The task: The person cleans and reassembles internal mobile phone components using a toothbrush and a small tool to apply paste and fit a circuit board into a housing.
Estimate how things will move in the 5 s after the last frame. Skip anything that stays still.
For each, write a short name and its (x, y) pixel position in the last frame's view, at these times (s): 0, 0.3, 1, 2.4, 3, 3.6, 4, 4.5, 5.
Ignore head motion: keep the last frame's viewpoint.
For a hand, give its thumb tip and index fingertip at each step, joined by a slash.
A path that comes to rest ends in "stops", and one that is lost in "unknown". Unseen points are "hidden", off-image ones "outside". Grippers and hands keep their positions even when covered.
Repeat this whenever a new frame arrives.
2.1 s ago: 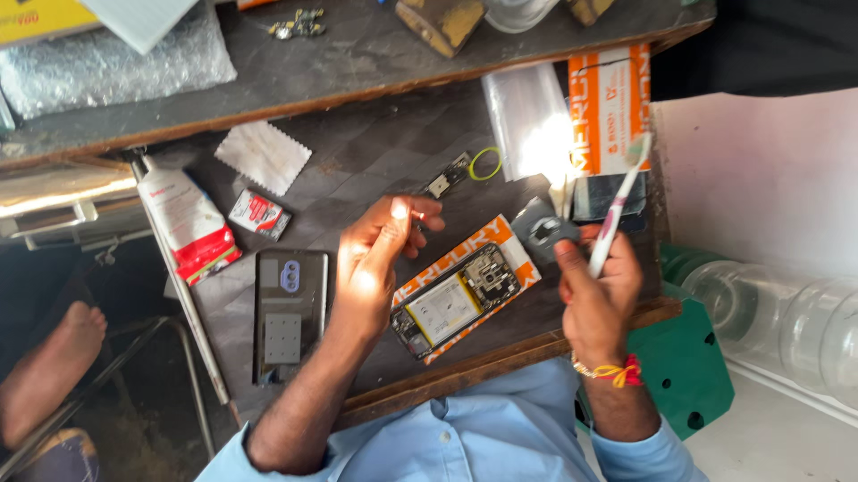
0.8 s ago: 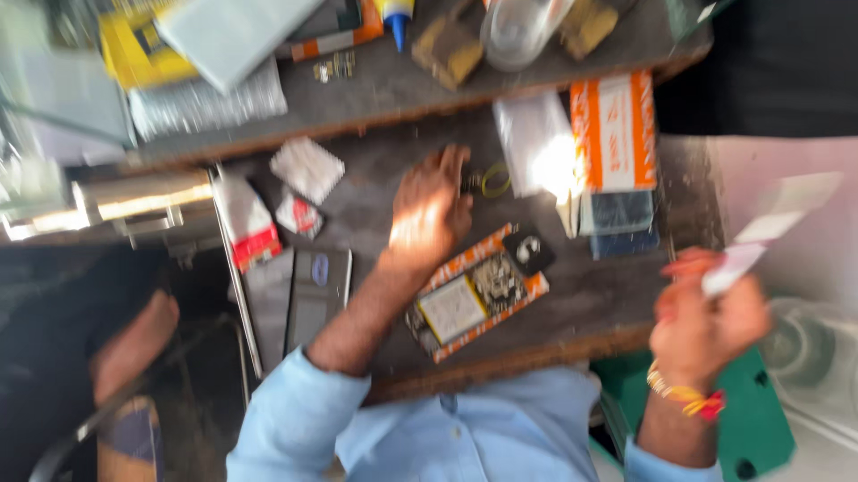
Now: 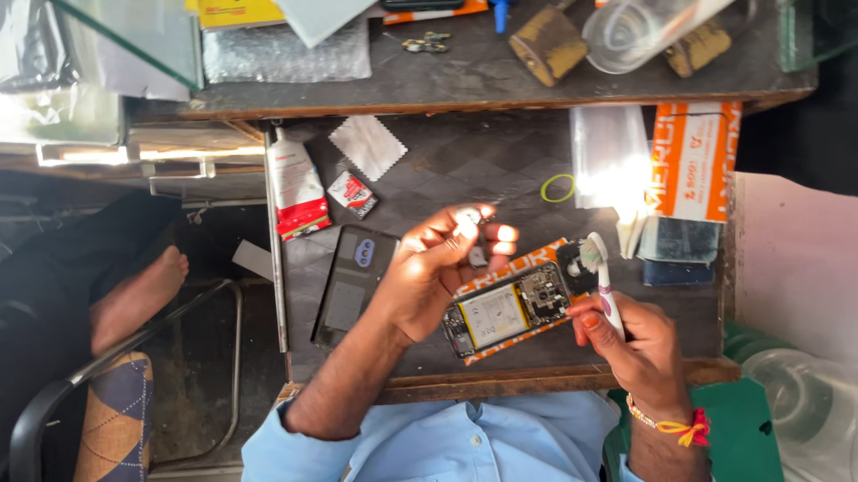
white and purple toothbrush: (606, 292) (590, 297) (530, 280) (514, 302) (518, 286) (506, 278) (505, 279) (504, 261) (485, 275)
small black phone speaker module: (479, 245) (464, 261) (454, 262) (450, 259) (449, 262) (443, 263) (435, 265) (439, 259) (430, 254)
left hand: (468, 232)/(488, 213) (459, 224)/(499, 224) (420, 209)/(500, 210) (406, 208)/(495, 219) (407, 210)/(494, 225) (397, 207)/(489, 222) (390, 205)/(482, 222) (406, 198)/(482, 213) (404, 191)/(472, 213)
right hand: (587, 317)/(574, 313) (583, 325)/(558, 316) (558, 303)/(538, 278) (546, 332)/(509, 310) (543, 319)/(516, 291) (541, 303)/(510, 277) (540, 303)/(507, 277) (527, 301)/(502, 273) (524, 297)/(500, 270)

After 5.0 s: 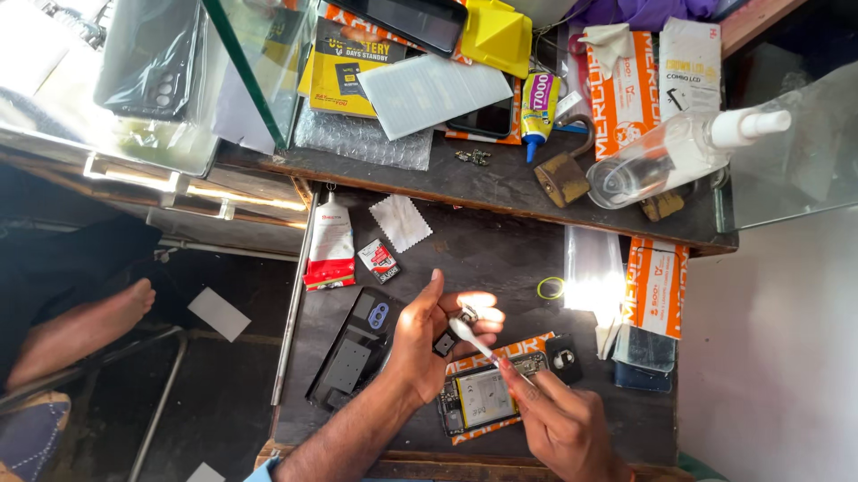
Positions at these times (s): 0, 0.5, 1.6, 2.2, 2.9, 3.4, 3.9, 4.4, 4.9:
white and purple toothbrush: (495, 359) (503, 343) (552, 366) (521, 355) (571, 368) (505, 368) (507, 357) (480, 376) (471, 384)
left hand: (435, 273)/(488, 302) (424, 273)/(488, 300) (429, 275)/(492, 294) (435, 279)/(504, 308) (427, 280)/(505, 310) (427, 281)/(504, 311) (422, 281)/(502, 309) (410, 275)/(492, 310) (383, 276)/(474, 305)
right hand: (527, 384)/(512, 355) (531, 377)/(518, 346) (569, 393)/(566, 363) (543, 381)/(531, 350) (588, 396)/(590, 370) (532, 387)/(524, 366) (521, 392)/(511, 377) (513, 405)/(496, 375) (509, 403)/(491, 381)

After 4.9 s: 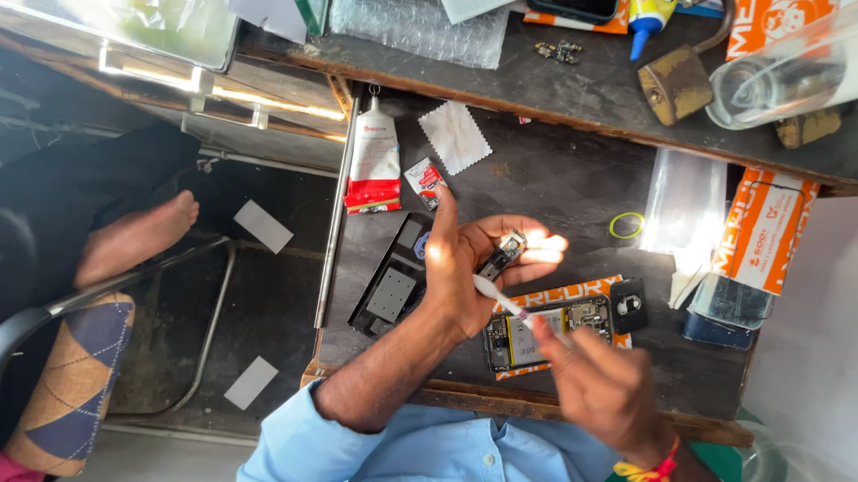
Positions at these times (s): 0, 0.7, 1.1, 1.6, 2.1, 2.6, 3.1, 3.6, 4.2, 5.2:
white and purple toothbrush: (524, 316) (627, 287) (544, 257) (585, 244) (620, 277) (595, 306) (587, 305) (585, 302) (596, 307) (641, 310)
small black phone speaker module: (500, 257) (506, 254) (506, 254) (526, 252) (555, 235) (553, 232) (555, 234) (545, 227) (540, 218) (531, 212)
left hand: (433, 189)/(538, 231) (480, 193)/(537, 213) (479, 193)/(542, 210) (505, 210)/(544, 211) (547, 250)/(556, 231) (547, 251)/(554, 236) (554, 259)/(562, 240) (544, 246)/(551, 226) (536, 236)/(545, 215) (524, 227)/(534, 208)
right hand: (565, 339)/(549, 316) (606, 329)/(609, 305) (500, 300)/(532, 275) (522, 288)/(561, 266) (622, 314)/(640, 282) (608, 345)/(618, 316) (615, 343)/(619, 306) (615, 341)/(615, 301) (616, 351)/(623, 320) (634, 358)/(645, 322)

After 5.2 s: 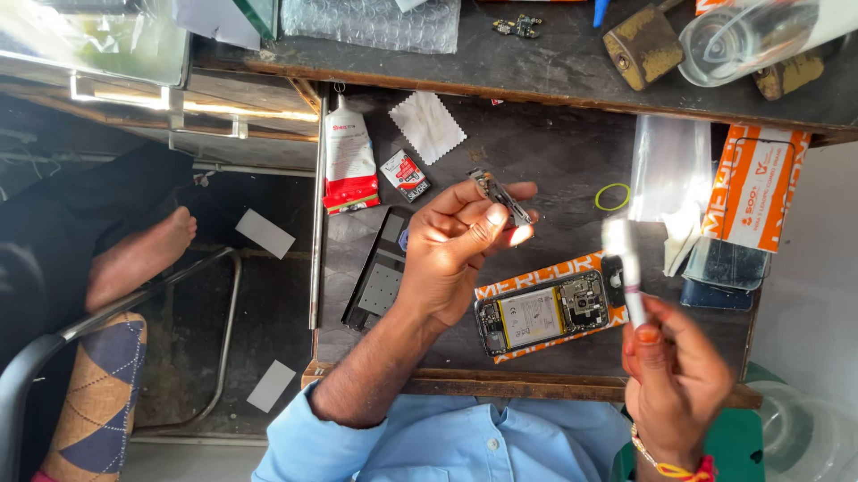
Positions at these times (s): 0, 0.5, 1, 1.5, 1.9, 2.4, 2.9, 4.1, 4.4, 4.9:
white and purple toothbrush: (630, 287) (613, 254) (601, 287) (595, 281) (669, 291) (627, 217) (617, 212) (543, 205) (558, 202) (580, 281)
small black phone speaker module: (501, 198) (542, 239) (533, 223) (538, 233) (529, 241) (544, 256) (544, 235) (457, 201) (459, 212) (487, 227)
left hand: (495, 214)/(505, 194) (538, 246)/(548, 242) (529, 242)/(530, 228) (539, 254)/(542, 232) (517, 245)/(519, 235) (529, 255)/(562, 227) (522, 232)/(552, 210) (433, 189)/(449, 157) (435, 196)/(458, 164) (441, 187)/(509, 188)
right hand: (627, 336)/(635, 298) (569, 281)/(605, 251) (624, 309)/(627, 288) (618, 311)/(627, 285) (622, 328)/(638, 308) (571, 288)/(589, 265) (566, 272)/(578, 256) (556, 234)/(564, 230) (568, 235)/(575, 231) (596, 299)/(602, 271)

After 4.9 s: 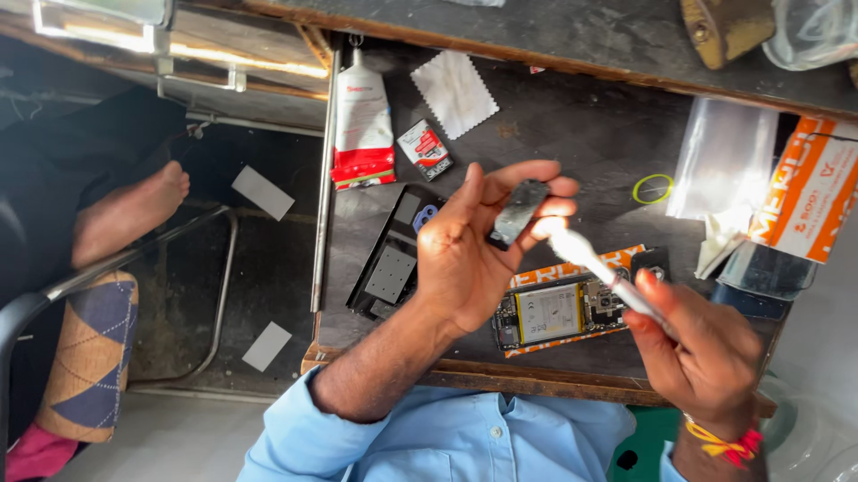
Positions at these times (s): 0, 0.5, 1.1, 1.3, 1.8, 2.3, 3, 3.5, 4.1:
white and purple toothbrush: (615, 281) (576, 286) (563, 289) (567, 291) (615, 263) (662, 293) (640, 240) (687, 249) (715, 358)
small black phone speaker module: (517, 214) (540, 220) (536, 225) (536, 226) (533, 233) (534, 233) (544, 265) (568, 264) (593, 275)
left hand: (467, 164)/(547, 169) (427, 157)/(582, 171) (422, 162)/(580, 180) (422, 161)/(581, 180) (426, 163)/(588, 183) (435, 165)/(583, 185) (460, 194)/(587, 188) (464, 200)/(584, 190) (303, 283)/(337, 304)
right hand: (632, 302)/(644, 273) (614, 303)/(607, 286) (612, 308)/(593, 290) (616, 308)/(595, 289) (631, 297)/(619, 269) (673, 329)/(688, 293) (598, 278)/(656, 246) (613, 281)/(669, 250) (639, 326)/(706, 313)

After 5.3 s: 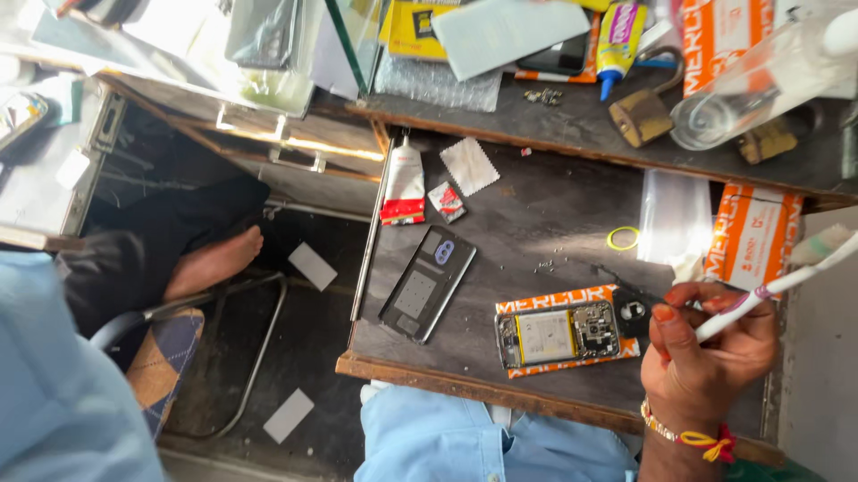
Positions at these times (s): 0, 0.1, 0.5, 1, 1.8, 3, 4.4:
white and purple toothbrush: (767, 291) (781, 302) (728, 270) (705, 277) (691, 336) (702, 332) (694, 314)
small black phone speaker module: (627, 285) (636, 291) (593, 298) (586, 312) (571, 322) (590, 328) (589, 331)
left hand: (263, 254)/(264, 269) (295, 242)/(287, 246) (561, 312)/(540, 255) (582, 323)/(581, 305) (594, 325)/(587, 312) (583, 338)/(592, 316) (588, 340)/(584, 316)
right hand: (664, 315)/(711, 317) (675, 317)/(726, 314) (644, 319)/(682, 296) (639, 314)/(671, 306) (616, 329)/(654, 312) (620, 356)/(623, 343) (614, 338)/(617, 336)

